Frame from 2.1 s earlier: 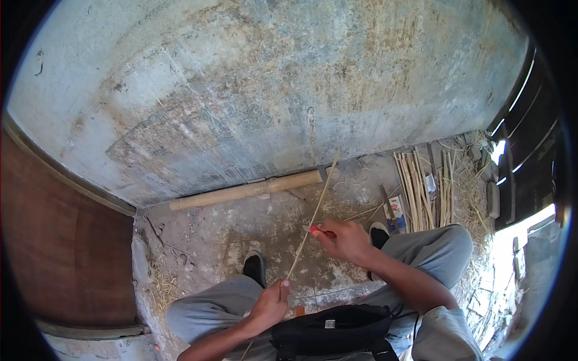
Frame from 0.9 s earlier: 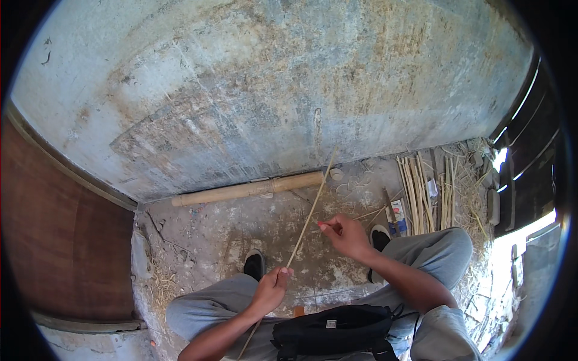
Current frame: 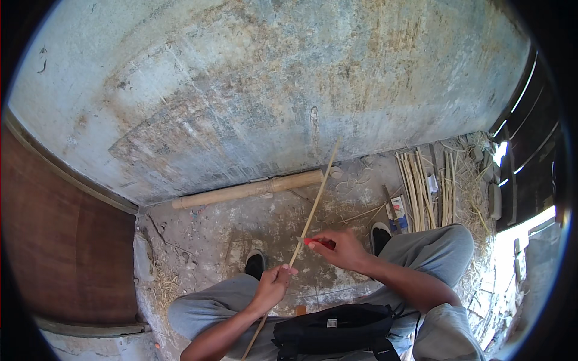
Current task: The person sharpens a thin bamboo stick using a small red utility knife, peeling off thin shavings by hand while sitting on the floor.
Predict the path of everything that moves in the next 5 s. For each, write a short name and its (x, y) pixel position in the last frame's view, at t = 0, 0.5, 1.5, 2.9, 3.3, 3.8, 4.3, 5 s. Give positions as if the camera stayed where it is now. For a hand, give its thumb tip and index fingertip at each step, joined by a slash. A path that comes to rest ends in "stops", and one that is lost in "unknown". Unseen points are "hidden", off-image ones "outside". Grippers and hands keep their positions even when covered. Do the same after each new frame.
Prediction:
thin bamboo strip: (298, 248) (296, 249) (302, 250) (298, 254) (300, 253) (303, 253) (310, 257) (291, 244)
red utility knife: (318, 243) (314, 246) (323, 232) (327, 222) (334, 207) (344, 192) (373, 179) (317, 239)
left hand: (287, 266)/(294, 274) (284, 268)/(291, 282) (287, 275)/(290, 287) (286, 277)/(288, 289) (286, 278)/(287, 289) (285, 281)/(287, 293) (281, 292)/(283, 304) (282, 268)/(291, 273)
right hand: (313, 245)/(314, 240) (311, 252)/(315, 245) (319, 238)/(322, 231) (322, 226)/(328, 222) (330, 211)/(337, 209) (341, 195)/(347, 195) (369, 178)/(374, 183) (312, 242)/(313, 235)

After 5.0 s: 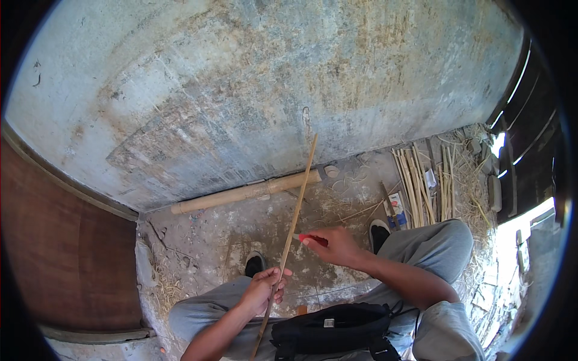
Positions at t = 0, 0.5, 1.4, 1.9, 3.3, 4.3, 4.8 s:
thin bamboo strip: (287, 245) (293, 247) (293, 245) (294, 248) (294, 247) (293, 247) (303, 247)
red utility knife: (312, 239) (307, 248) (311, 237) (318, 223) (313, 241) (317, 224) (341, 191)
left hand: (279, 269)/(289, 274) (281, 271)/(289, 281) (282, 271)/(290, 277) (283, 277)/(288, 281) (282, 279)/(286, 278) (278, 281)/(286, 281) (281, 286)/(288, 289)
right hand: (307, 242)/(308, 236) (303, 253)/(304, 244) (307, 242)/(308, 235) (314, 226)/(319, 224) (308, 247)/(311, 238) (313, 228)/(317, 224) (335, 193)/(337, 191)

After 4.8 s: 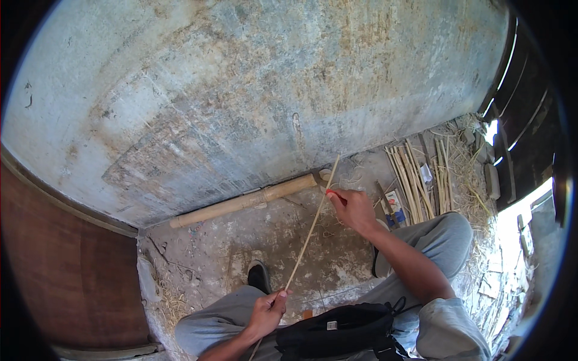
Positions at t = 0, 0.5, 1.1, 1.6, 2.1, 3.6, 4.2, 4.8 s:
thin bamboo strip: (302, 254) (306, 258) (297, 254) (294, 251) (303, 254) (292, 258) (292, 259) (294, 263)
red utility knife: (336, 195) (354, 175) (350, 200) (323, 223) (317, 230) (314, 226) (314, 223) (321, 212)
left hand: (283, 294)/(290, 295) (283, 297)/(291, 300) (279, 291)/(289, 295) (280, 282)/(298, 289) (292, 279)/(303, 280) (285, 288)/(290, 289) (285, 289)/(289, 290) (285, 294)/(289, 294)
right hand: (330, 197)/(332, 195) (350, 173)/(354, 176) (346, 183)/(341, 192) (310, 228)/(315, 231) (306, 236)/(310, 241) (311, 231)/(317, 229) (309, 227)/(317, 225) (317, 216)/(324, 215)

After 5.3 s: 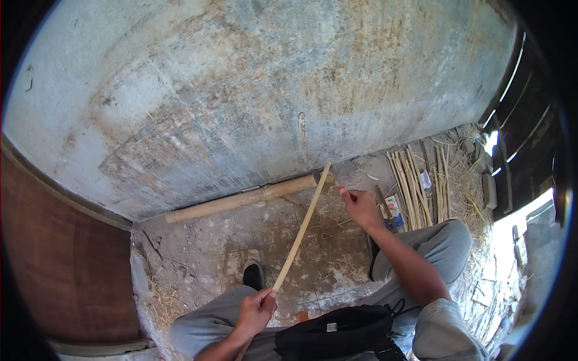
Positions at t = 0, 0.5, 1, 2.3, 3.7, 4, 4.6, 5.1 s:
thin bamboo strip: (290, 259) (293, 253) (293, 254) (294, 262) (300, 271) (294, 264) (292, 256) (292, 259)
red utility knife: (346, 192) (322, 226) (317, 232) (330, 206) (362, 188) (349, 187) (316, 235) (312, 245)
left hand: (275, 294)/(281, 294) (279, 285)/(287, 285) (280, 287)/(288, 289) (279, 297)/(284, 299) (278, 306)/(282, 306) (278, 296)/(284, 299) (277, 286)/(288, 291) (280, 285)/(290, 290)
right hand: (344, 189)/(348, 196) (316, 229)/(320, 227) (313, 236)/(320, 235) (326, 208)/(332, 207) (356, 186)/(362, 194) (344, 184)/(348, 194) (309, 238)/(313, 236) (308, 251)/(312, 248)

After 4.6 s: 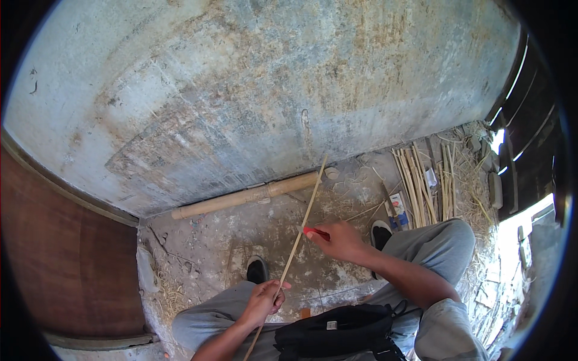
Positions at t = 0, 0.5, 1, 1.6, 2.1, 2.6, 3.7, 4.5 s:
thin bamboo strip: (293, 254) (293, 256) (292, 256) (289, 258) (289, 259) (287, 260) (288, 264) (286, 279)
red utility knife: (316, 233) (312, 243) (312, 242) (311, 238) (311, 234) (310, 233) (319, 214) (325, 210)
left hand: (277, 283)/(288, 288) (281, 282)/(291, 288) (282, 285)/(288, 289) (280, 286)/(284, 286) (280, 286)/(283, 288) (279, 286)/(282, 288) (272, 303)/(275, 305) (260, 337)/(261, 330)
right hand: (310, 235)/(314, 234) (308, 248)/(312, 246) (308, 248)/(316, 244) (307, 244)/(315, 239) (306, 239)/(315, 236) (305, 237)/(313, 235) (316, 217)/(324, 218) (326, 209)/(333, 210)

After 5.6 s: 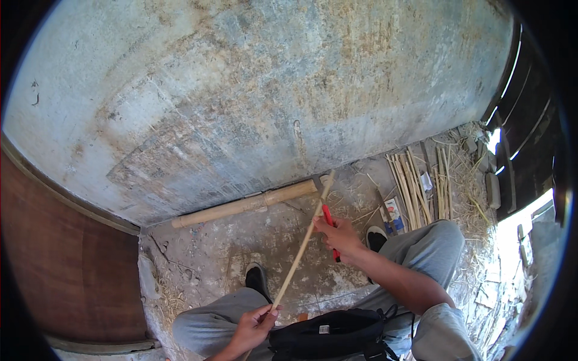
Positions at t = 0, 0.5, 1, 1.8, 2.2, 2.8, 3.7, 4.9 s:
red utility knife: (331, 230) (334, 225) (333, 220) (332, 222) (335, 220) (336, 223) (333, 224) (317, 213)
left hand: (276, 312)/(280, 309) (298, 286)/(293, 276) (292, 273)/(292, 263) (293, 273)/(297, 266) (292, 272)/(298, 266) (279, 263)/(277, 273) outside/(194, 319) (291, 265)/(294, 263)
right hand: (317, 219)/(316, 224) (319, 214)/(317, 219) (320, 206)/(315, 212) (324, 203)/(321, 214) (327, 203)/(322, 215) (331, 207)/(326, 215) (328, 207)/(324, 214) (315, 214)/(315, 215)

